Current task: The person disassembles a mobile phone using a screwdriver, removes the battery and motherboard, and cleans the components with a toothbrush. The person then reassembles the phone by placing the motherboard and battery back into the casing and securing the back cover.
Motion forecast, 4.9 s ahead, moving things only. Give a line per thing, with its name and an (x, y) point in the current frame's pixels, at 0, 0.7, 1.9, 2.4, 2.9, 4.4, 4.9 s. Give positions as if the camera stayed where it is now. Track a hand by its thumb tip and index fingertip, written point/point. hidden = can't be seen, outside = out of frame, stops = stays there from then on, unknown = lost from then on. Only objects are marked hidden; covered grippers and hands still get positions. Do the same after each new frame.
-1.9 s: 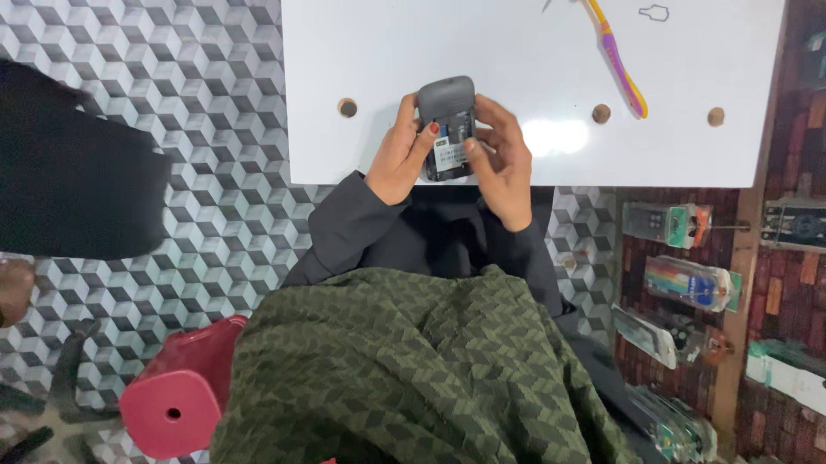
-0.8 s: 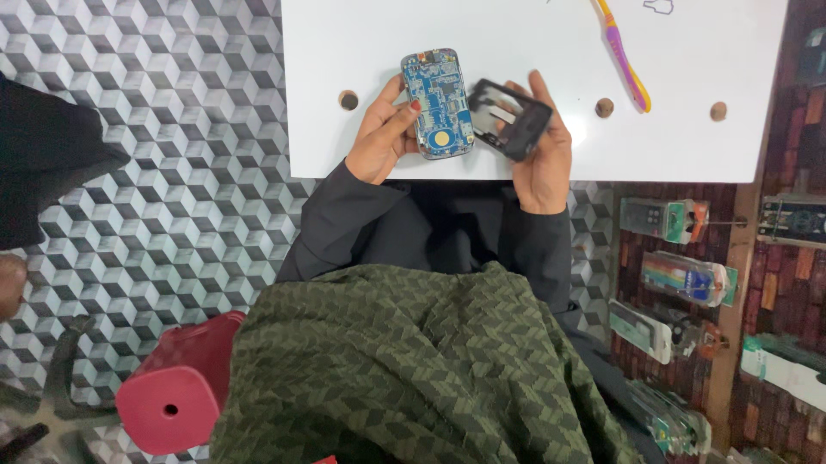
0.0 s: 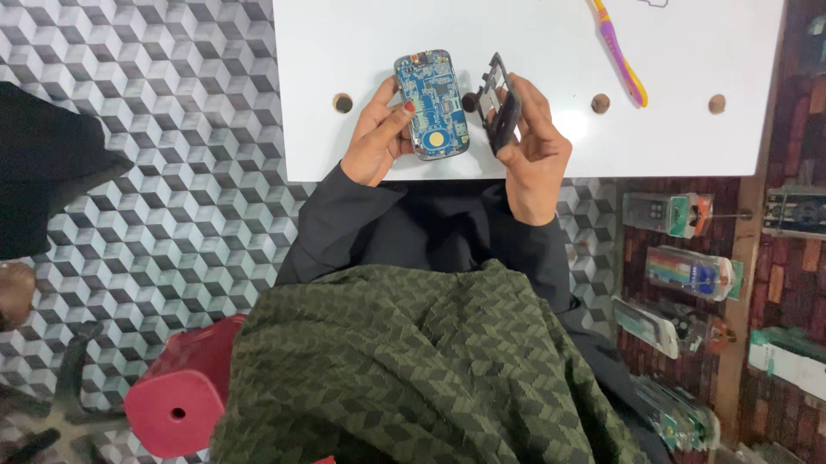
phone body with blue circuit board: (431, 104) (430, 103) (449, 119) (449, 118) (451, 113) outside outside
black phone back housing: (498, 106) (505, 110) (448, 125) (448, 123) (449, 118) outside outside
left hand: (407, 105)/(414, 70) (404, 102)/(413, 68) (419, 114)/(437, 92) (418, 116)/(433, 85) (426, 109)/(437, 81) outside outside
right hand: (497, 150)/(515, 87) (550, 138)/(543, 76) (445, 194)/(421, 165) (445, 190)/(423, 161) (443, 182)/(433, 141) (487, 41)/(503, 9) (478, 34)/outside

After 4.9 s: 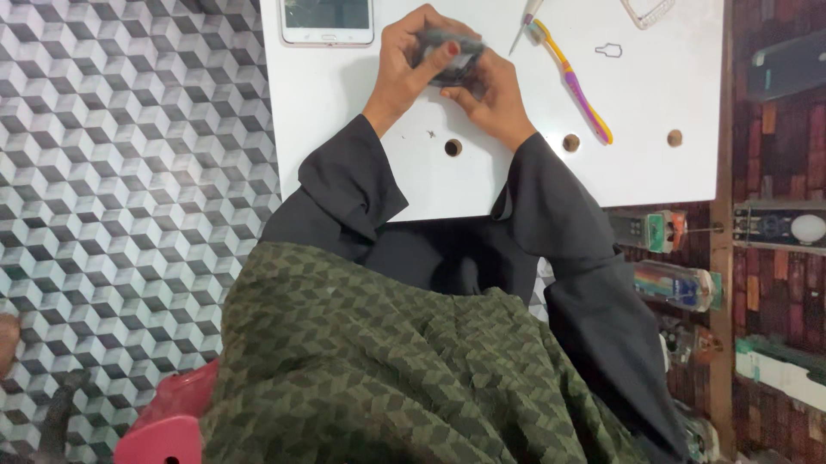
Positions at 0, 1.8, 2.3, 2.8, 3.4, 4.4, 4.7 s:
phone body with blue circuit board: (448, 58) (445, 48) (454, 45) (452, 57) (454, 66) (456, 91) (410, 15)
black phone back housing: (448, 58) (445, 48) (454, 45) (452, 57) (454, 66) (456, 91) (410, 15)
left hand: (454, 50)/(452, 42) (425, 22)/(426, 23) (441, 33)/(438, 24) (437, 30)/(433, 23) (460, 37)/(426, 41) (463, 44)/(458, 46) outside
right hand: (442, 90)/(450, 50) (446, 76)/(464, 78) (466, 62)/(488, 52) (468, 66)/(481, 55) (474, 55)/(478, 58) (458, 69)/(470, 62) (522, 20)/(547, 2)

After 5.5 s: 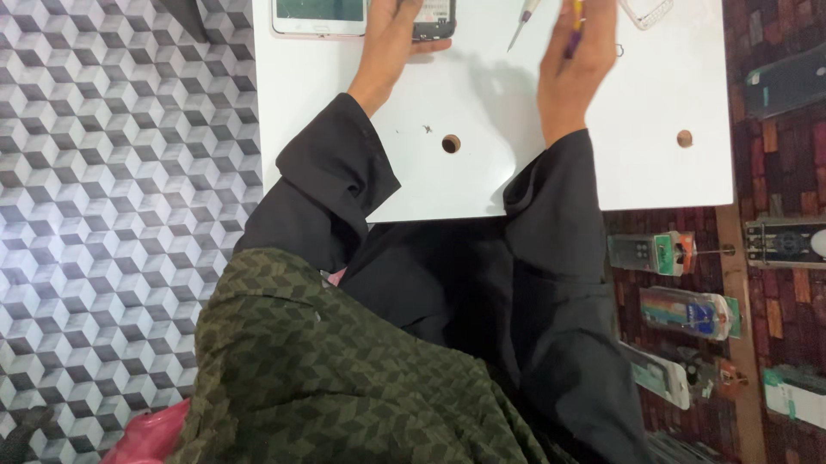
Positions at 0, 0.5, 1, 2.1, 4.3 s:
phone body with blue circuit board: (432, 13) (431, 24) (432, 20) (423, 29) hidden
black phone back housing: (432, 13) (431, 24) (432, 20) (423, 29) hidden
yellow and purple toothbrush: (577, 23) (524, 33) (506, 21) (483, 18) (543, 22)
left hand: outside outside/(432, 3) outside/(422, 5) outside/(409, 20) unknown
right hand: (576, 7)/outside (509, 19)/(507, 9) (495, 34)/(493, 22) (476, 37)/(477, 28) (532, 10)/(522, 29)

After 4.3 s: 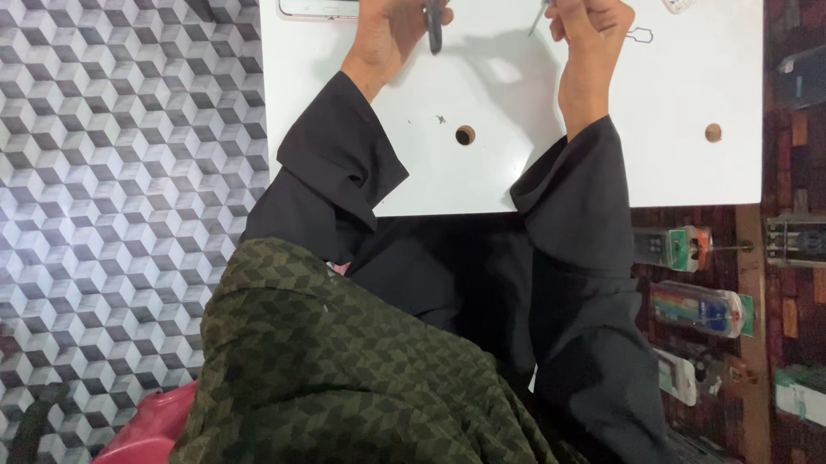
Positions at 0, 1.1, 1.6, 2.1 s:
right hand: outside/(552, 13) outside/(567, 29) outside/(560, 33) outside/(561, 33)

